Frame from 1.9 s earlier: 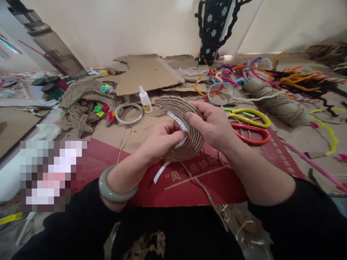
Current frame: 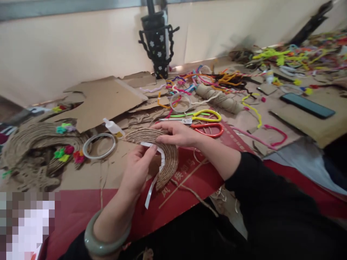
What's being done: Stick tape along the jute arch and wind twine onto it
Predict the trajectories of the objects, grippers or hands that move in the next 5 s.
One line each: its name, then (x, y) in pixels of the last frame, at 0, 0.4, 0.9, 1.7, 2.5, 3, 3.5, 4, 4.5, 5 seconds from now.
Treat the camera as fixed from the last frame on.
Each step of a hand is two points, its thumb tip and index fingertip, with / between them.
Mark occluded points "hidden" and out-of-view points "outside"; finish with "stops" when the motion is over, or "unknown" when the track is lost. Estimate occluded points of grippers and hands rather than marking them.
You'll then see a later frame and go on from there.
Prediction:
jute-wrapped arch with white tape: (167, 148) (160, 143) (152, 147) (159, 138) (155, 137) (155, 131) (154, 132) (154, 127) stops
left hand: (161, 143)/(158, 142) (146, 139)/(145, 142) (140, 139)/(137, 141) (143, 126)/(144, 132) (141, 126)/(141, 131) (143, 128)/(143, 131) (144, 128)/(143, 133) (149, 131)/(147, 134) (154, 137)/(153, 139) (155, 137)/(155, 139)
right hand: (156, 141)/(147, 133) (154, 140)/(150, 137) (147, 145)/(145, 145) (146, 125)/(148, 128) (145, 125)/(150, 129) (145, 125)/(150, 128) (147, 129)/(151, 130) (148, 129)/(151, 128) stops

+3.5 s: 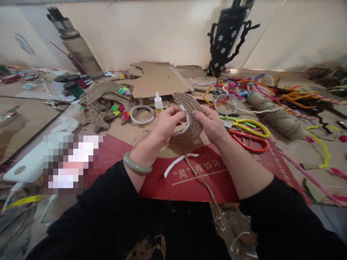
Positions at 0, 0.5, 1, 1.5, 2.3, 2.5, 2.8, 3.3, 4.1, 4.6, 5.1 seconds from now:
jute-wrapped arch with white tape: (194, 118) (196, 112) (196, 113) (196, 114) (193, 106) (193, 106) (196, 105) (197, 104) (200, 98) (195, 101) (193, 103)
left hand: (186, 111)/(184, 114) (189, 114)/(187, 117) (191, 122)/(191, 123) (192, 123)/(192, 124) (192, 117)/(189, 121) (192, 117)/(187, 122) (193, 117)/(190, 121) (194, 120)/(192, 124) (194, 120)/(192, 124) (194, 119)/(190, 121) (191, 122)/(189, 124)
right hand: (190, 111)/(191, 115) (192, 111)/(192, 113) (192, 112)/(194, 116) (193, 113)/(193, 115) (192, 111)/(193, 115) (191, 111)/(194, 116) (193, 111)/(195, 113) (194, 110)/(197, 112) (199, 105)/(200, 107) (194, 113)/(195, 110) (192, 115)/(192, 113)

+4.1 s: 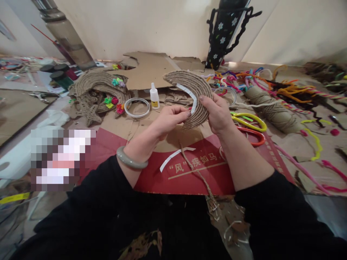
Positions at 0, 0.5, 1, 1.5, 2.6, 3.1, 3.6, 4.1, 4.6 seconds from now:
jute-wrapped arch with white tape: (198, 90) (193, 92) (190, 94) (194, 92) (197, 90) (194, 92) (186, 97) (190, 101) (191, 103)
left hand: (192, 113)/(190, 117) (191, 112)/(188, 114) (188, 115)/(186, 117) (191, 115)/(189, 116) (196, 112)/(190, 116) (198, 114)/(190, 119) (188, 103)/(182, 107) (186, 104)/(183, 109) (183, 101)/(180, 108)
right hand: (197, 96)/(198, 99) (191, 105)/(193, 103) (189, 107)/(189, 106) (192, 103)/(193, 103) (196, 99)/(195, 99) (195, 100)/(195, 101) (187, 105)/(186, 107) (188, 106)/(186, 103) (189, 104)/(188, 106)

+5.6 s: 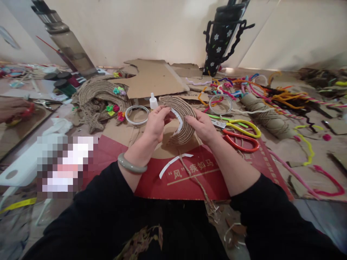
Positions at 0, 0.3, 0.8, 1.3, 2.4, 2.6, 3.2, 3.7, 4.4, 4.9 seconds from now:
jute-wrapped arch with white tape: (187, 116) (188, 114) (188, 114) (188, 116) (190, 114) (190, 114) (192, 113) (190, 107) (193, 100) (193, 97)
left hand: (170, 108)/(170, 111) (177, 110)/(177, 113) (176, 110)/(176, 114) (182, 117)/(182, 117) (188, 124)/(184, 126) (188, 124)/(184, 126) (190, 123)/(185, 127) (186, 122)/(184, 123) (187, 120)/(185, 122) (189, 118)/(185, 122)
right hand: (184, 117)/(183, 118) (186, 115)/(185, 117) (186, 115)/(185, 116) (186, 116)/(185, 117) (188, 116)/(187, 115) stops

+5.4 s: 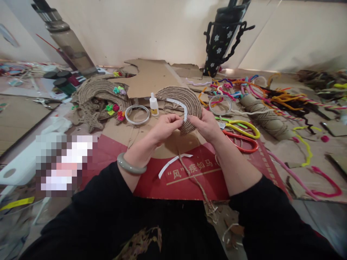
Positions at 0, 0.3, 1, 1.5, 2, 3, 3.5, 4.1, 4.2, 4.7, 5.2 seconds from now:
jute-wrapped arch with white tape: (190, 101) (192, 99) (185, 106) (185, 105) (185, 102) (182, 133) (190, 109) (180, 140) (180, 142) (178, 138) (181, 131)
left hand: (184, 122)/(183, 125) (188, 116)/(184, 120) (186, 113)/(179, 117) (184, 112)/(177, 116) (183, 109)/(177, 112) (189, 120)/(191, 120) (159, 92)/(171, 103) (187, 113)/(185, 112) (189, 115)/(186, 113) (188, 114)/(185, 112) (185, 114)/(181, 117)
right hand: (187, 117)/(188, 115) (188, 116)/(188, 114) (184, 123)/(183, 117) (185, 123)/(184, 119) (185, 121)/(183, 118) (195, 110)/(193, 104) (200, 102)/(204, 102) (192, 112)/(187, 105) (190, 115)/(184, 108) (185, 120)/(185, 107) (184, 117)/(185, 106)

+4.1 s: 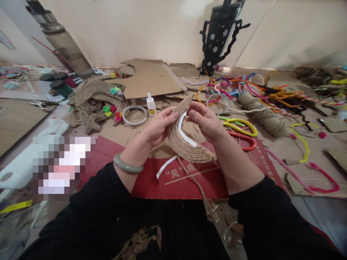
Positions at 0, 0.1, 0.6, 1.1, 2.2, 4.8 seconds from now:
jute-wrapped arch with white tape: (177, 139) (177, 142) (176, 138) (179, 131) (172, 132) (169, 122)
long cardboard sheet with black line: (183, 71) (183, 71) (183, 71) (183, 71) (183, 71) (242, 8)
left hand: (184, 113)/(182, 111) (186, 114)/(183, 113) (185, 113)/(181, 112) (182, 114)/(178, 116) (175, 108)/(177, 111) (168, 105)/(170, 107)
right hand: (188, 112)/(184, 105) (186, 114)/(181, 107) (181, 119)/(182, 106) (181, 117)/(182, 105) (189, 95)/(183, 94) (295, 16)/(291, 10)

